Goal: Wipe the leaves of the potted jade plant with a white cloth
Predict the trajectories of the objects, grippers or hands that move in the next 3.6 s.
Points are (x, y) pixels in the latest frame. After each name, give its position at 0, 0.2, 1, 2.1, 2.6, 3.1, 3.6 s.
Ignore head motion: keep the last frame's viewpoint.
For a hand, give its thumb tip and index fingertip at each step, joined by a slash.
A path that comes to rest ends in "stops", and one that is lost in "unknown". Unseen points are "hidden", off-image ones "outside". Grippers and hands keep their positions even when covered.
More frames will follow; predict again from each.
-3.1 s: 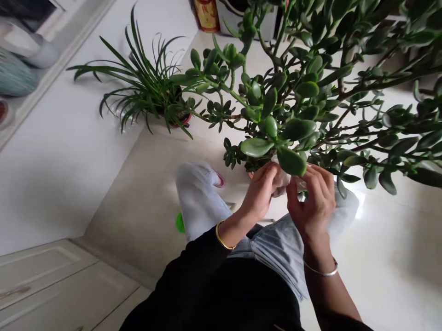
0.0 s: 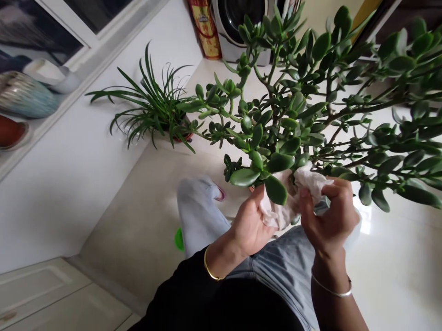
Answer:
white cloth: (290, 198) (286, 199) (288, 198) (308, 225) (316, 240) (301, 199) (288, 177)
left hand: (278, 182)/(295, 179) (270, 178)/(289, 179) (274, 182)/(292, 176) (243, 212)/(252, 214) (241, 212)/(254, 219) (262, 190)/(261, 195) (273, 177)/(270, 171)
right hand: (300, 189)/(310, 195) (296, 193)/(305, 198) (297, 195)/(308, 202) (344, 221)/(339, 211) (367, 239)/(375, 222) unknown

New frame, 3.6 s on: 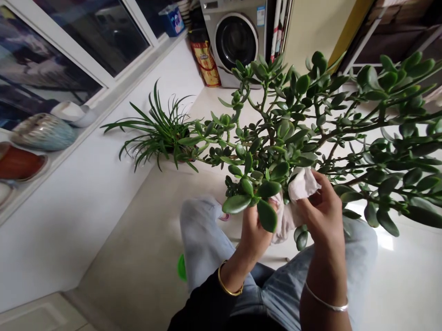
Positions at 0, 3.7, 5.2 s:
white cloth: (290, 200) (294, 194) (314, 252)
left hand: (274, 201)/(271, 194) (281, 199)/(284, 195) (279, 258)/(289, 262)
right hand: (291, 192)/(299, 175) (296, 185)/(295, 187) (340, 260)/(329, 243)

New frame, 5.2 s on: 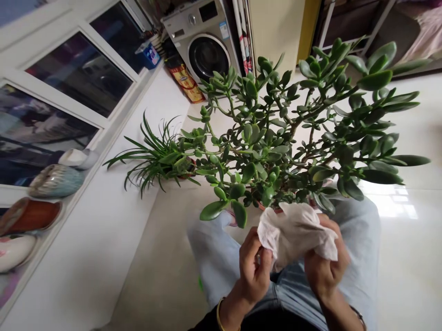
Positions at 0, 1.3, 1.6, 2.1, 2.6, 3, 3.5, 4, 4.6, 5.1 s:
white cloth: (296, 234) (290, 232) (296, 228) (298, 220) (298, 227) (298, 231) (298, 226) (298, 226) (300, 226) (296, 232)
left hand: (266, 246)/(278, 248) (285, 233)/(290, 217) (298, 241)/(297, 216) (299, 224)/(295, 219) (295, 222)/(297, 220) (296, 229)/(299, 216) (295, 224)/(296, 220) (294, 227)/(297, 223) (297, 224)/(298, 222) (295, 235)/(299, 220)
right hand: (318, 236)/(306, 223) (305, 224)/(300, 217) (298, 221)/(297, 217) (292, 221)/(292, 219) (291, 219)/(293, 220) (292, 219)/(293, 224) (290, 221)/(291, 219) (289, 226)/(290, 217) (291, 221)/(292, 216) (290, 231)/(291, 221)

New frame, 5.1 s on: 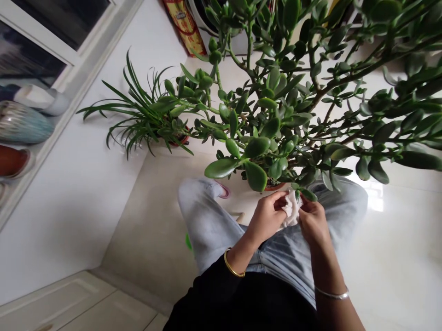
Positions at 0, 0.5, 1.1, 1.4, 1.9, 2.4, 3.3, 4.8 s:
white cloth: (291, 208) (289, 212) (284, 214) (292, 208) (299, 193) (300, 191) (298, 191) (290, 226)
left hand: (290, 211)/(297, 197) (291, 211)/(292, 211) (275, 214)/(279, 206) (274, 207)/(278, 192) (290, 192)/(291, 186) (288, 188)/(292, 189) (287, 190)/(291, 191) (260, 203)/(263, 201)
right hand: (286, 207)/(288, 198) (291, 198)/(292, 201) (293, 217)/(294, 204) (314, 209)/(313, 202) (306, 198)/(312, 192) (301, 198)/(307, 190) (304, 198)/(307, 189) (316, 238)/(317, 237)

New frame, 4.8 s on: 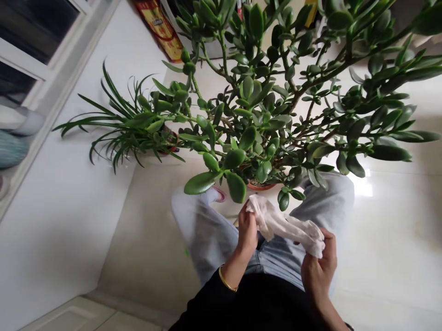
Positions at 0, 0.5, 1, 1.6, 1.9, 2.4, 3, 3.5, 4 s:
white cloth: (283, 225) (280, 241) (308, 248) (283, 197) (286, 198) (287, 198) (294, 219) (289, 199) (288, 190)
left hand: (252, 206)/(256, 204) (233, 221)/(258, 233) (254, 216)/(277, 221) (282, 199)/(281, 183) (282, 194)/(281, 184) (279, 192)/(280, 184) (264, 206)/(254, 201) (273, 199)/(274, 184) (282, 180)/(292, 179)
right hand: (308, 235)/(309, 234) (315, 243)/(313, 220) (328, 255)/(354, 247) (291, 199)/(302, 190) (297, 202)/(304, 192) (298, 202)/(308, 192) (330, 230)/(350, 231) (310, 209)/(323, 189) (304, 199)/(307, 182)

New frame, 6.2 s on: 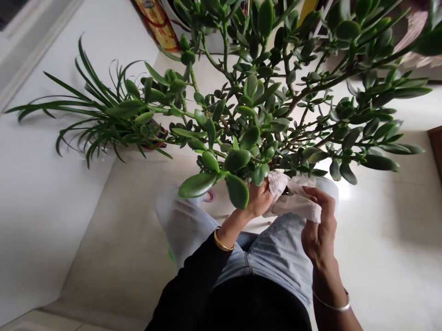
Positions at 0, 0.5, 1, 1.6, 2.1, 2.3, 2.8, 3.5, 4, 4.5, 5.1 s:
white cloth: (291, 198) (291, 199) (296, 198) (300, 207) (264, 238) (258, 224) (271, 192) (264, 193) (268, 184) (267, 186) (272, 192)
left hand: (283, 185)/(278, 178) (276, 179)/(280, 174) (276, 179)/(283, 175) (276, 184)/(284, 185) (243, 201)/(245, 203) (247, 198)/(249, 195) (268, 187)/(269, 184) (257, 189)/(263, 184) (264, 186)/(263, 179) (266, 187)/(266, 182) (264, 187)/(269, 188)
right hand: (310, 206)/(306, 189) (301, 208)/(295, 190) (316, 211)/(313, 189) (305, 228)/(335, 211) (271, 278)/(280, 247) (265, 242)/(271, 229) (273, 204)/(279, 196) (285, 191)/(282, 190) (284, 183)/(282, 176) (284, 182)/(283, 183) (286, 182)/(286, 185)

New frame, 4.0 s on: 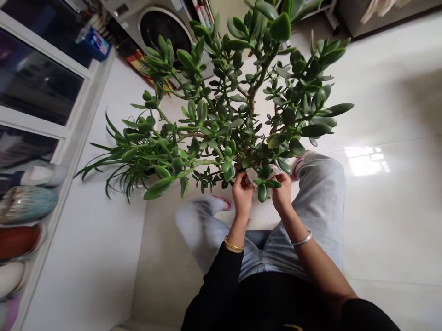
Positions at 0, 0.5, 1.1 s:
white cloth: (256, 178) (256, 180) (261, 185)
left hand: (253, 182)/(250, 175) (255, 182)/(253, 178) (254, 183)/(258, 183)

